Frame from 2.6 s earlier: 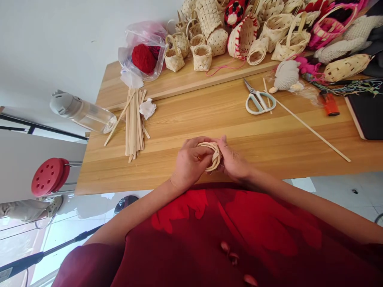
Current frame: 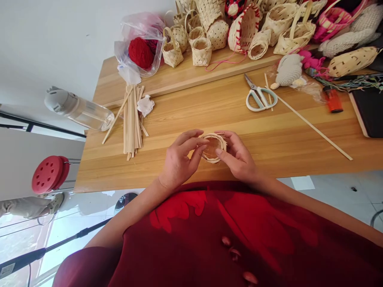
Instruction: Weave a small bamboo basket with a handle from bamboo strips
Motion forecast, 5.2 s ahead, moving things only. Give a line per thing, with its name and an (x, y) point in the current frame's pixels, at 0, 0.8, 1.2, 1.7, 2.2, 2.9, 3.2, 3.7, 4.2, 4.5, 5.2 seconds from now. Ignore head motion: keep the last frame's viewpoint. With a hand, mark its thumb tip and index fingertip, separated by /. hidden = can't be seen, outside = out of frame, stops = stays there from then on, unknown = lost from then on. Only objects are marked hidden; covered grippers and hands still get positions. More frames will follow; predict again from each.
small unfinished woven bamboo basket: (213, 148) (193, 144) (212, 149) (214, 144) (216, 152) (216, 152) (206, 144) (206, 142) (207, 139) (207, 140) (212, 138)
left hand: (205, 146)/(209, 143) (200, 152)/(202, 149) (209, 167)/(213, 161) (205, 157)/(219, 155) (214, 163)/(218, 163) (207, 161)/(209, 156) (208, 159)/(206, 155) (213, 154)/(203, 150) (205, 148)/(207, 145) (208, 155)/(207, 147) (210, 151)/(211, 144)
right hand: (216, 150)/(216, 135) (212, 147)/(213, 140) (219, 135)/(209, 134) (215, 141)/(211, 131) (225, 130)/(212, 138) (221, 128)/(208, 144) (208, 159)/(202, 153) (210, 149)/(216, 156) (208, 150)/(210, 150) (213, 147)/(213, 154) (214, 148)/(212, 151)

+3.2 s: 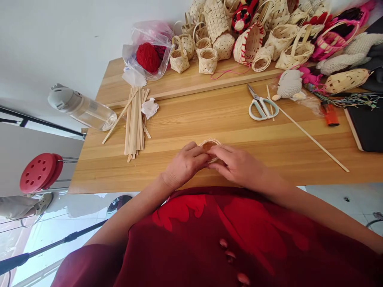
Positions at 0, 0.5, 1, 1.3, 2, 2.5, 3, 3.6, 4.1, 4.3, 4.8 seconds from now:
small unfinished woven bamboo basket: (210, 150) (210, 148) (211, 145) (211, 145) (216, 144) (214, 142) (215, 142) (214, 139) (213, 139) (214, 139) (215, 137)
left hand: (212, 165)/(209, 161) (217, 160)/(206, 156) (209, 153)/(211, 151) (212, 161)/(210, 153) (214, 157)/(215, 150) (216, 152)/(208, 151) (212, 151)/(212, 149) (211, 148)/(209, 146) (210, 150)/(215, 145) (214, 148)/(215, 146) (213, 142)/(216, 143)
right hand: (213, 165)/(207, 159) (214, 155)/(220, 162) (212, 156)/(214, 156) (217, 153)/(216, 160) (218, 154)/(215, 157) (215, 150)/(223, 157) (218, 153)/(213, 149) (216, 145)/(220, 152) (218, 151)/(215, 143) (218, 149)/(214, 144) (216, 148)/(214, 138)

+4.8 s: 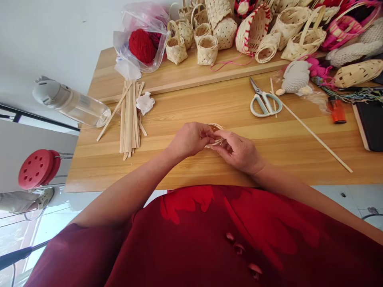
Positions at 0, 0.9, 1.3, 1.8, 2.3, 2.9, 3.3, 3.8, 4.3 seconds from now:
small unfinished woven bamboo basket: (214, 136) (209, 136) (209, 143) (209, 144) (208, 150) (208, 151) (209, 153) stops
left hand: (211, 140)/(214, 141) (212, 157)/(213, 131) (219, 156)/(217, 129) (220, 162)/(211, 123) (213, 171)/(207, 136) (214, 169)/(210, 138) (213, 171)/(209, 140) stops
right hand: (214, 147)/(212, 136) (217, 145)/(214, 145) (212, 150)/(212, 155) (210, 152)/(217, 157) (207, 157)/(213, 166) (206, 157)/(217, 164) (203, 158)/(214, 167) (208, 160)/(217, 168) (208, 161)/(214, 170)

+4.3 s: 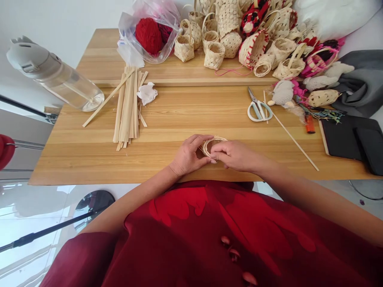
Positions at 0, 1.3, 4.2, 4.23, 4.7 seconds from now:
small unfinished woven bamboo basket: (214, 148) (222, 141) (187, 103) stops
left hand: (218, 163)/(214, 137) (224, 162)/(220, 123) (192, 106)/(183, 94) (192, 106)/(182, 93) (186, 106)/(180, 94)
right hand: (212, 155)/(217, 163) (240, 125)/(212, 134) unknown

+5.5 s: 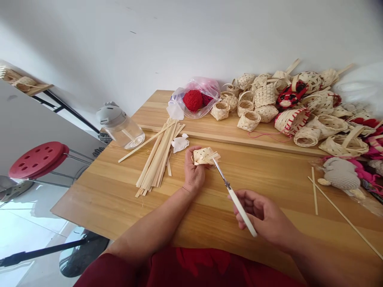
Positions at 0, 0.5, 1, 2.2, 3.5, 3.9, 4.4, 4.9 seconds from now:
small unfinished woven bamboo basket: (205, 156) (210, 160) (213, 162) (215, 167) (209, 160) (212, 161) (214, 163) (213, 164)
white-handled scissors: (235, 199) (245, 198) (246, 198) (247, 194) (248, 197) (248, 197) (248, 195) (245, 195)
left hand: (207, 160)/(200, 149) (210, 158)/(206, 152) (213, 157)/(209, 153) (212, 168)/(214, 159) (212, 157)/(204, 153) (214, 160)/(207, 154) (214, 158)/(209, 156) (215, 163)/(209, 158)
right hand: (231, 213)/(231, 207) (237, 213)/(238, 207) (236, 212)/(237, 208) (239, 201)/(244, 204) (235, 207)/(244, 212) (234, 207)/(244, 213) (233, 205)/(248, 212) (233, 201)/(246, 210)

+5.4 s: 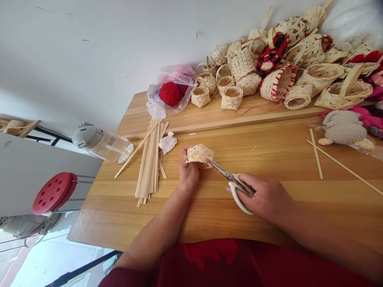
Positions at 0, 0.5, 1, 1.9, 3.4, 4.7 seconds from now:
right hand: (233, 187)/(246, 192) (231, 194)/(245, 197) (227, 196)/(242, 198) (227, 191)/(241, 195) (231, 191)/(245, 191) (231, 189)/(247, 193)

